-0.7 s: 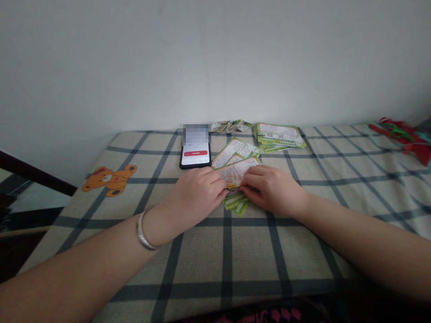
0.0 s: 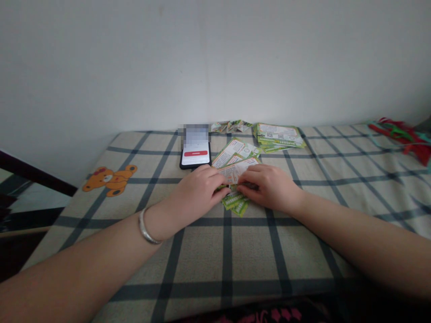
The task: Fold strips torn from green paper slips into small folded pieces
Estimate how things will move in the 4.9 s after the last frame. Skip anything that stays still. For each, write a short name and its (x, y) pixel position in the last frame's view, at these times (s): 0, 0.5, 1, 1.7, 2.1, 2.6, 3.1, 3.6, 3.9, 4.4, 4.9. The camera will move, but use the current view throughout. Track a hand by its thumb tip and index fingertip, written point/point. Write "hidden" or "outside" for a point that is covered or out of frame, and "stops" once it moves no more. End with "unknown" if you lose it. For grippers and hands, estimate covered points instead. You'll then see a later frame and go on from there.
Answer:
left hand: (228, 190)/(222, 189) (228, 189)/(221, 190) (227, 188)/(221, 189) (225, 188)/(222, 186) (223, 190)/(225, 183) (226, 191)/(234, 189) (226, 194)/(233, 191) (229, 193)/(231, 192) (226, 193)/(231, 192) (223, 191)/(227, 192) (217, 188)/(222, 195)
right hand: (239, 187)/(241, 188) (240, 186)/(244, 189) (240, 187)/(243, 187) (244, 187)/(240, 183) (247, 186)/(243, 183) (253, 184)/(248, 181) (253, 186)/(241, 190) (247, 192)/(241, 192) (250, 190)/(242, 192) (261, 188)/(249, 193) (266, 185)/(256, 194)

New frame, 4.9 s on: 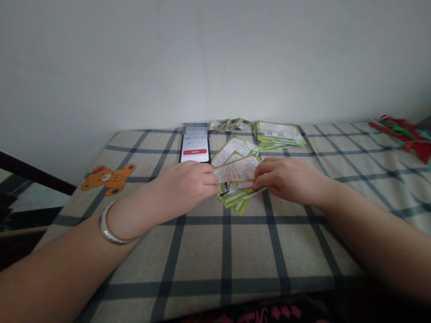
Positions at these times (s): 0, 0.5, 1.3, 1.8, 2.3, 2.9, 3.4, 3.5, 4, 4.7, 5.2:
left hand: (213, 186)/(219, 193) (211, 187)/(216, 196) (209, 189)/(211, 197) (217, 190)/(218, 186) (222, 190)/(225, 173) (222, 187)/(221, 183) (218, 184)/(217, 184) (219, 184)/(219, 184) (227, 189)/(227, 184) (224, 186)/(225, 181) (224, 183)/(226, 185)
right hand: (264, 183)/(254, 192) (267, 184)/(258, 193) (267, 178)/(261, 182) (249, 186)/(247, 181) (244, 188)/(242, 186) (245, 185)/(245, 186) (246, 183)/(244, 181) (245, 183)/(243, 183) (240, 187)/(238, 185) (243, 183)/(247, 183) (244, 182)/(244, 182)

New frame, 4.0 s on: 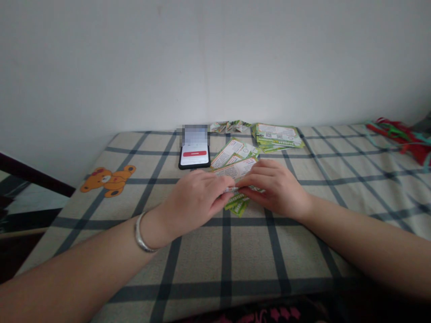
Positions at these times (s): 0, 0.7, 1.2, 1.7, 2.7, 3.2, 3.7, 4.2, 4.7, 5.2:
left hand: (229, 192)/(229, 188) (226, 189)/(227, 185) (226, 187)/(228, 188) (226, 187)/(228, 185) (228, 189)/(224, 192) (229, 187)/(222, 196) (227, 188)/(222, 194) (226, 188)/(223, 192) (229, 186)/(227, 185) (232, 188)/(226, 193)
right hand: (241, 191)/(239, 189) (244, 187)/(248, 188) (245, 186)/(245, 186) (243, 187)/(243, 182) (243, 184)/(245, 183) (242, 186)/(243, 185) (244, 184)/(247, 184) (242, 184)/(246, 185) (240, 182)/(239, 178) (241, 187)/(242, 191)

